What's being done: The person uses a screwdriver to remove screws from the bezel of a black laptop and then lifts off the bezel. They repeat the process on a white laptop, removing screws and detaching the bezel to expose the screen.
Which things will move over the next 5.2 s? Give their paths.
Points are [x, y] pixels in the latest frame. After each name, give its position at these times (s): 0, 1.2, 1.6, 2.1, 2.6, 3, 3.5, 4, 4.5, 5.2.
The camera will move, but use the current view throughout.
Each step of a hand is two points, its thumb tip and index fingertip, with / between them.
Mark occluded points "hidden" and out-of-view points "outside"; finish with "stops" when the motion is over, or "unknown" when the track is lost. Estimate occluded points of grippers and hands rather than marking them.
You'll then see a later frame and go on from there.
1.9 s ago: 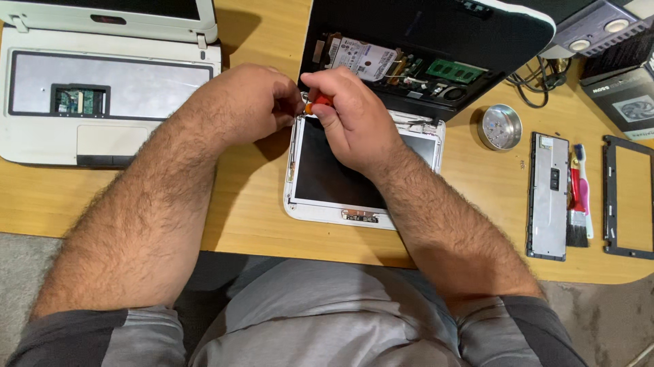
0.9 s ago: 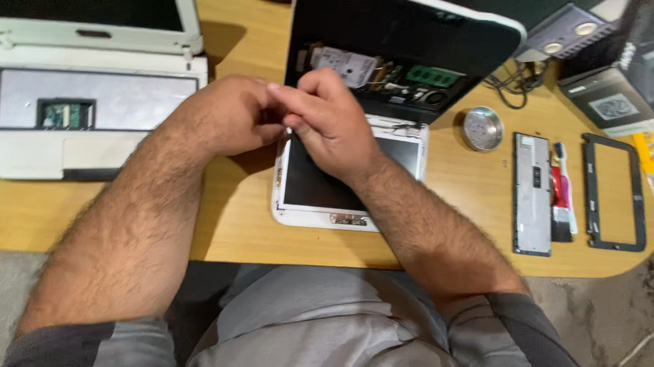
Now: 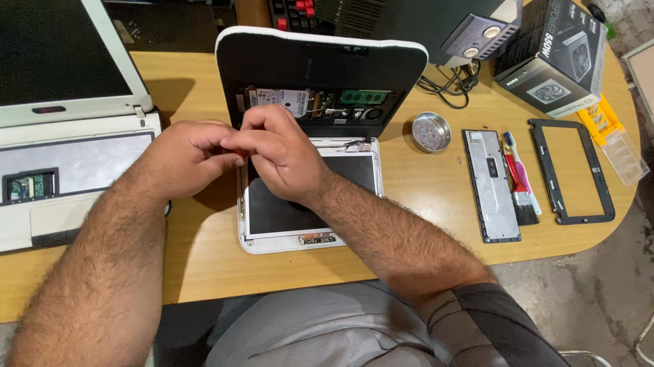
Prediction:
orange-handled screwdriver: [242, 153] [240, 150] [245, 156] [244, 153] [249, 145] [246, 150] [249, 145] [261, 150] hidden hidden
left hand: [240, 160]/[242, 154] [245, 167]/[240, 149] [243, 164]/[238, 148] [245, 163]/[246, 150] [213, 147]/[221, 135] [229, 162]/[234, 151] [239, 161]/[241, 150] [246, 144]/[245, 139] [252, 141]/[247, 146] [262, 149]/[264, 141]
right hand: [254, 140]/[224, 141] [234, 154]/[221, 135] [233, 171]/[223, 139] [247, 150]/[225, 136] [256, 142]/[235, 128] [250, 145]/[237, 130] [255, 142]/[243, 125] [252, 150]/[250, 141] [256, 141]/[255, 141] [268, 137]/[272, 142]

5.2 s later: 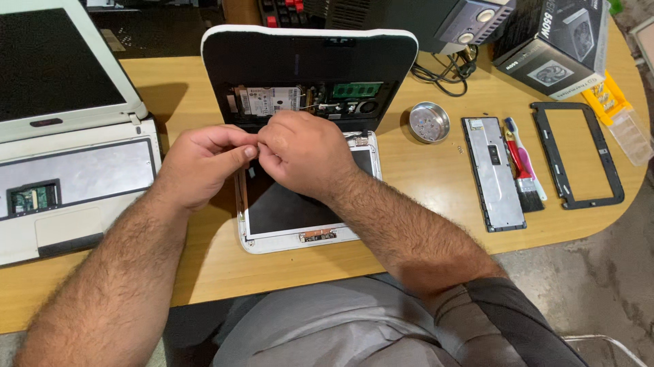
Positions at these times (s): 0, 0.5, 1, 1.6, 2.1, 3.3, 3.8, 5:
orange-handled screwdriver: hidden hidden hidden hidden [514, 129] [245, 229] hidden [235, 234]
left hand: [257, 150]/[260, 142] [258, 155]/[260, 145] [257, 154]/[258, 146] [259, 157]/[260, 148] [254, 158]/[257, 148] [240, 198]/[242, 182] stops
right hand: [262, 138]/[267, 142] [428, 144]/[422, 142] [468, 150]/[466, 154] [462, 146]/[464, 151] [497, 125]/[493, 112] [252, 230]/[244, 222] [245, 242]/[228, 236] [242, 236]/[232, 227]

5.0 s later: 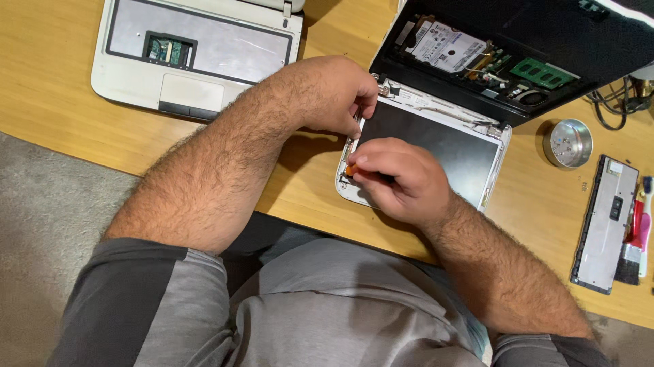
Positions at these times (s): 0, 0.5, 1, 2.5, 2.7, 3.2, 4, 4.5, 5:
left hand: [352, 134]/[360, 119] [352, 136]/[361, 119] [352, 136]/[360, 118] [353, 137]/[361, 121] [354, 138]/[362, 121] [353, 139]/[363, 122] [353, 138]/[361, 120] [353, 137]/[362, 121] [338, 184]/[349, 163]
right hand: [354, 173]/[357, 161] [343, 184]/[354, 162] [348, 179]/[358, 159] [355, 172]/[357, 162] [355, 174]/[355, 165] [349, 185]/[348, 174] [358, 179]/[341, 175] [368, 167]/[352, 156] [369, 172]/[347, 170]

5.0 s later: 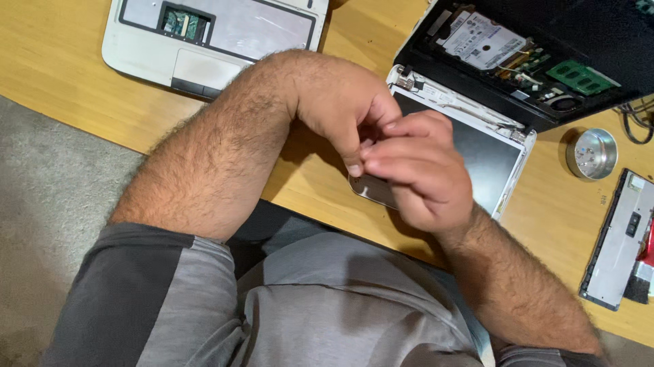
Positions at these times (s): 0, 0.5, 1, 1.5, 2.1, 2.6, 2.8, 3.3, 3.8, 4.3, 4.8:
orange-handled screwdriver: [373, 160] [379, 156] [385, 153] hidden hidden hidden hidden [378, 167] [382, 164] [387, 161] [434, 143]
left hand: [355, 180]/[368, 159] [360, 198]/[383, 174] [363, 191]/[377, 174] [362, 187]/[367, 179] [385, 113]/[385, 111] [392, 126]/[394, 113] [391, 129]/[395, 116] [386, 131]/[396, 119] [374, 138]/[385, 133] [370, 146]/[382, 143] [378, 160]/[381, 147]
right hand: [390, 170]/[367, 167] [364, 179]/[377, 172] [367, 184]/[372, 164] [381, 176]/[371, 161] [373, 184]/[367, 175] [389, 174]/[370, 160] [374, 186]/[372, 171] [387, 166]/[372, 156] [393, 163]/[381, 154] [401, 164]/[389, 155] [446, 145]/[446, 133]

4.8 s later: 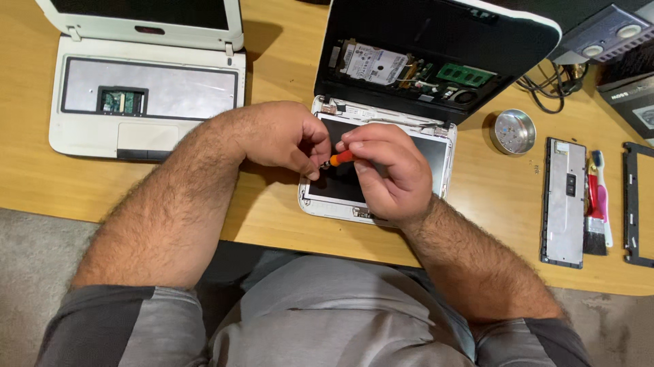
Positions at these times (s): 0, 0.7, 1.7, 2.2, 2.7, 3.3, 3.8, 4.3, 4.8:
orange-handled screwdriver: [343, 157] hidden hidden hidden hidden hidden [575, 170] [497, 207] [465, 215]
left hand: [315, 180]/[316, 168] [341, 159]/[340, 148] [339, 168]/[338, 161] [342, 169]/[340, 161] [341, 136]/[339, 132] [336, 135]/[341, 128] [336, 138]/[340, 131] stops
right hand: [354, 157]/[349, 147] [346, 148]/[347, 143] [351, 169]/[348, 159] [356, 171]/[352, 163] [545, 175]/[544, 172] [536, 171]/[533, 169] [558, 165]/[561, 161] [512, 210]/[514, 199] [470, 215]/[475, 212]

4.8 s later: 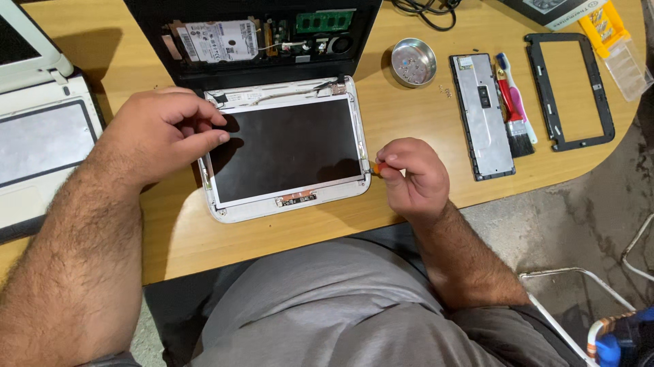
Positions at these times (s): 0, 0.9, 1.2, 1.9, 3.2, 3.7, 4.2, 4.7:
left hand: [224, 137]/[222, 125] [225, 139]/[223, 125] [225, 139]/[223, 126] [225, 138]/[221, 127] [270, 182]/[277, 155] [322, 158]/[322, 147] [324, 162]/[326, 150] [324, 164]/[324, 152]
right hand: [385, 166]/[388, 162] [387, 166]/[390, 162] [389, 167]/[390, 163] [391, 167]/[389, 167] [393, 170]/[395, 154] [398, 163]/[395, 155] [398, 174]/[387, 166] [393, 183]/[391, 172]

